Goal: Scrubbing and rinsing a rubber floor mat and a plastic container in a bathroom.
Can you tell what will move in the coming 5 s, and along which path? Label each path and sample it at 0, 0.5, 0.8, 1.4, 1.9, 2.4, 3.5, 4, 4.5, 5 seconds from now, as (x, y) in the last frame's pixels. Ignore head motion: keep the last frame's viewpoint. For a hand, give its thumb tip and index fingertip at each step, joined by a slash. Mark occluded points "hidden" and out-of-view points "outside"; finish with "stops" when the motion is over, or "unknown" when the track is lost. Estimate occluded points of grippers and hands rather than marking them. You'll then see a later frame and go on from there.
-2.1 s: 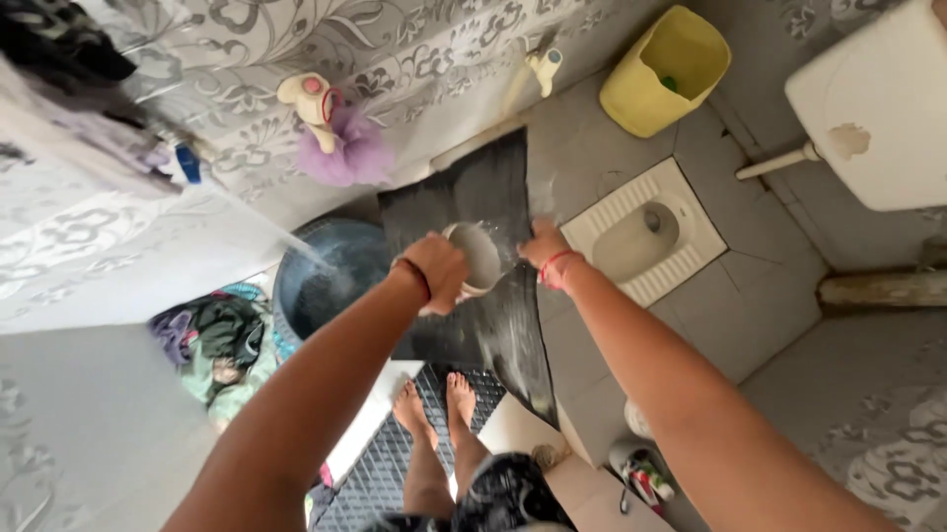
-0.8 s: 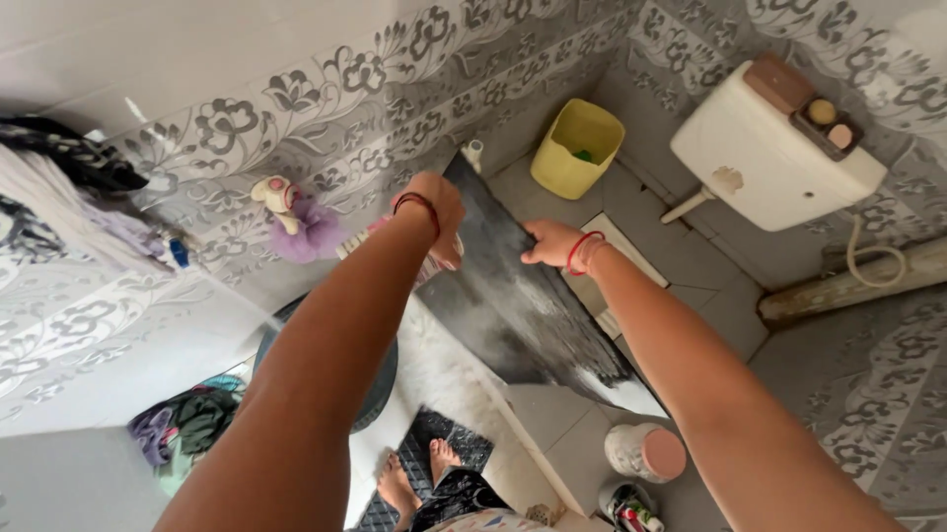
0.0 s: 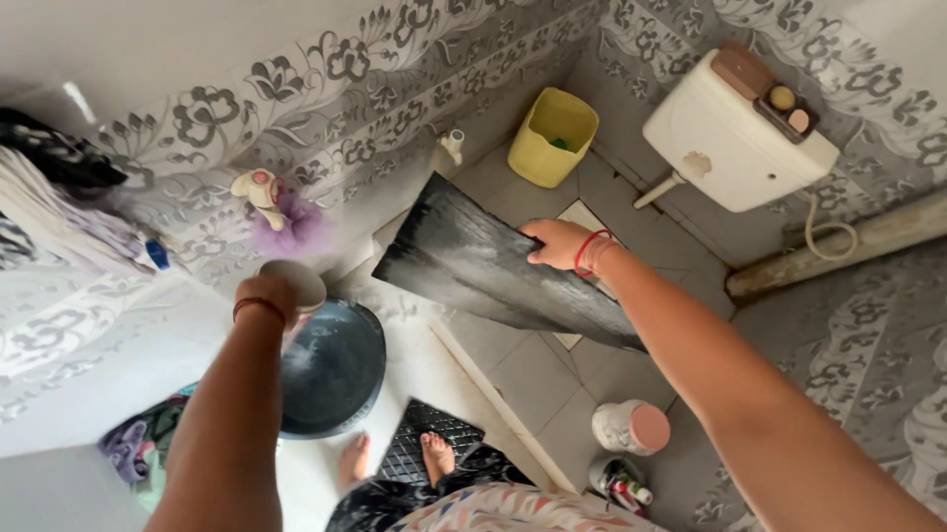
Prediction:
black wavy-ribbed rubber mat: (496, 273) (476, 285) (498, 340) outside outside outside outside outside outside hidden
white plastic container with pink-purple label: (291, 291) (332, 378) (332, 378) (332, 378) hidden hidden hidden hidden hidden hidden
left hand: (293, 309)/(287, 302) (383, 275)/(383, 207) (490, 285)/(499, 215) outside outside outside outside outside unknown
right hand: (529, 260)/(517, 238) (531, 271)/(522, 248) (566, 356)/(564, 330) outside outside outside outside outside unknown

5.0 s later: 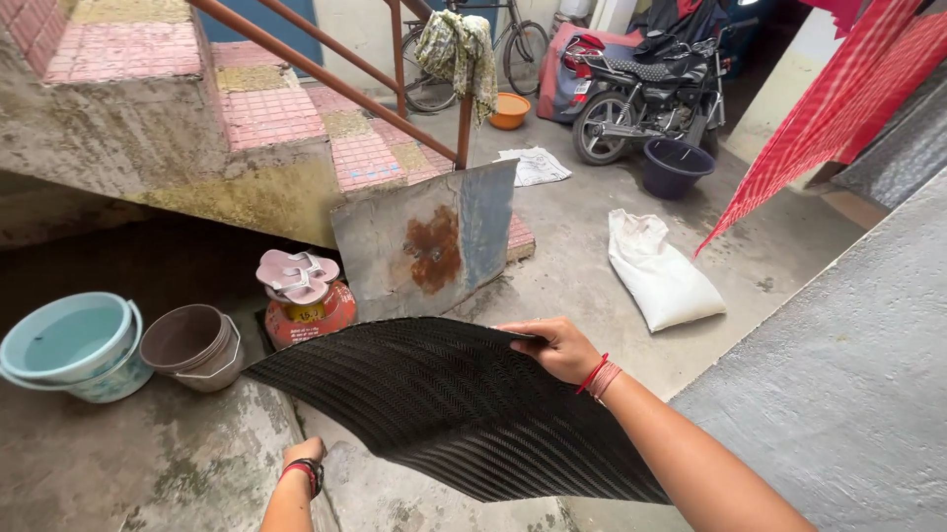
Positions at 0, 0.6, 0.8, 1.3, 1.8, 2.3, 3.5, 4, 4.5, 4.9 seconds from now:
black wavy-ribbed rubber mat: (466, 406) (437, 253) (426, 182) (404, 183) (395, 99) outside outside outside (393, 25) (393, 25)
green floral cloth: (457, 56) (457, 56) (457, 56) (457, 56) (457, 56) (457, 56) (457, 56) (475, 31) (495, 43) (470, 94)
left hand: (323, 442)/(303, 450) (335, 285)/(338, 290) (329, 179)/(332, 175) (335, 186)/(324, 188) (324, 79)/(313, 72) outside outside outside (468, 39)/(464, 37) (458, 86)/(459, 84)
right hand: (516, 346)/(496, 328) (518, 227)/(514, 218) (522, 173)/(522, 162) (474, 166)/(472, 158) (473, 101)/(473, 90) (459, 9)/outside outside (465, 43)/(454, 16) (518, 36)/(509, 30) (476, 108)/(465, 103)

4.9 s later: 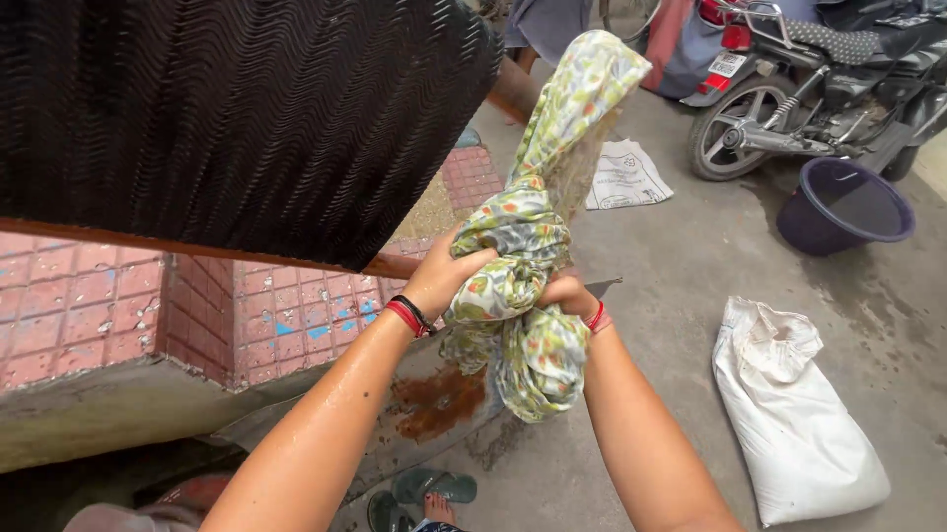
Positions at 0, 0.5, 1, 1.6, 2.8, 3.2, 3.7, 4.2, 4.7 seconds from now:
green floral cloth: (525, 259) (411, 290) (350, 478) (333, 510) outside hidden hidden hidden hidden
left hand: (493, 253)/(499, 229) (351, 366)/(350, 329) outside outside unknown
right hand: (534, 293)/(511, 259) (487, 238)/(461, 218) (506, 367)/(425, 324) outside/(327, 500) unknown

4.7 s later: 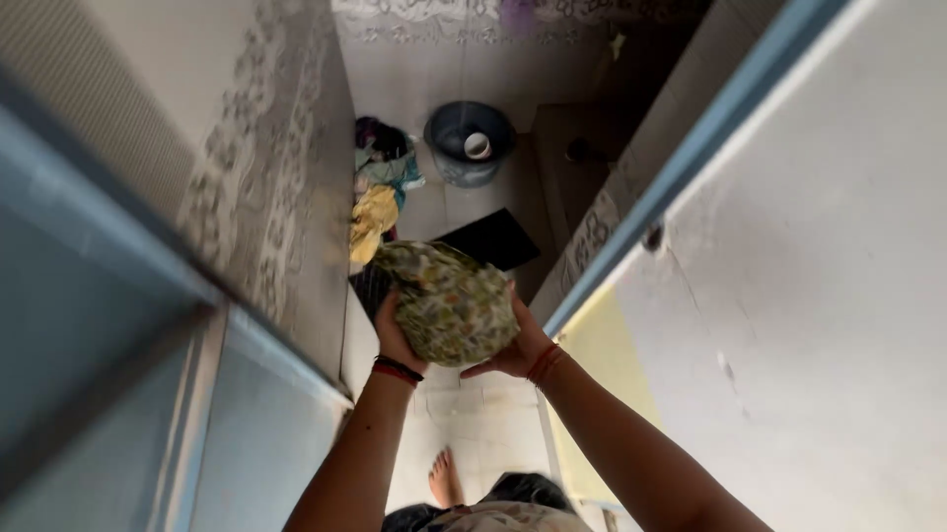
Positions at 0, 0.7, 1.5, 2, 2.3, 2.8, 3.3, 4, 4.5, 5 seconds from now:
green floral cloth: (448, 306) (445, 194) (371, 125) (397, 104) stops
left hand: (388, 287)/(417, 275) (409, 105)/(429, 113) (370, 32)/(345, 48) outside outside outside (615, 24)/(619, 28) (582, 89)/(585, 96) (573, 106)/(576, 115) (559, 119)/(562, 129)
right hand: (513, 280)/(468, 297) (468, 89)/(462, 109) outside/(380, 2) outside outside (570, 2)/(562, 7) (634, 40)/(628, 45) (564, 116)/(564, 123) (547, 126)/(549, 138) (553, 123)/(554, 134)

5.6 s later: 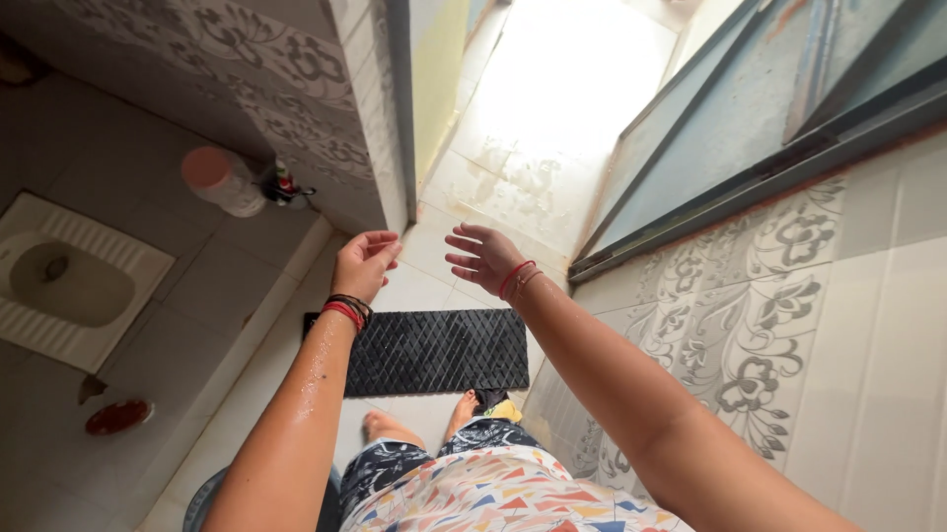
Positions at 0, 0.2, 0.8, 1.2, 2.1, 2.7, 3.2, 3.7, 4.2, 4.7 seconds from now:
left hand: (399, 246)/(397, 241) (407, 236)/(406, 231) (276, 224)/(275, 219) (167, 247)/(167, 242) (237, 225)/(230, 223) (175, 324)/(168, 324) (92, 371)/(86, 373) (96, 323)/(89, 323) (185, 354)/(188, 352) (310, 357)/(289, 352)
right hand: (463, 227)/(453, 231) (469, 220)/(457, 224) (337, 204)/(332, 212) (225, 218)/(225, 229) (291, 155)/(289, 165) (196, 247)/(202, 258) (132, 271)/(141, 284) (69, 251)/(90, 269) (144, 256)/(159, 266) (297, 326)/(281, 328)

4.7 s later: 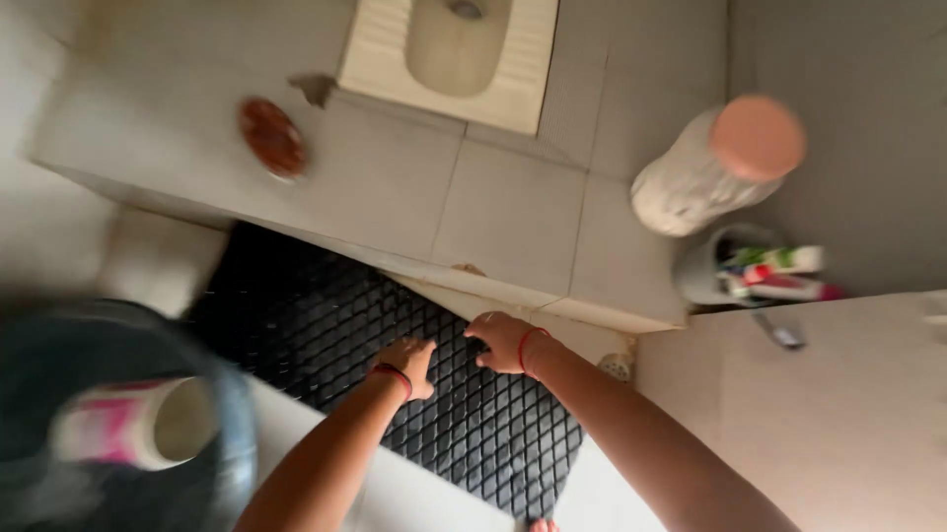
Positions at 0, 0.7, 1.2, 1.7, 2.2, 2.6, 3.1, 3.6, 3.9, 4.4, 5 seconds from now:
black diamond-pattern rubber mat: (388, 362) (380, 356) (391, 354) (393, 351) (407, 363) stops
pink jar lid: (758, 137) (758, 137) (758, 137) (758, 137) (758, 137) (758, 137) (758, 137) (758, 137) (758, 137) (753, 141) (638, 191)
left hand: (427, 392)/(429, 347) (422, 418)/(446, 343) (392, 463)/(453, 420) (406, 454)/(454, 411) (420, 427)/(457, 406) (409, 440)/(458, 411) (429, 440)/(443, 422) (429, 381)/(437, 371) (499, 316)/(509, 317) (681, 219)/(732, 155) (632, 265)/(654, 139)
right hand: (477, 357)/(466, 329) (491, 380)/(510, 337) (529, 384)/(550, 350) (539, 365)/(547, 337) (541, 361)/(534, 327) (546, 367)/(537, 333) (533, 348)/(522, 326) (476, 357)/(468, 352) (550, 289)/(537, 282) (717, 214)/(778, 156) (630, 253)/(645, 228)

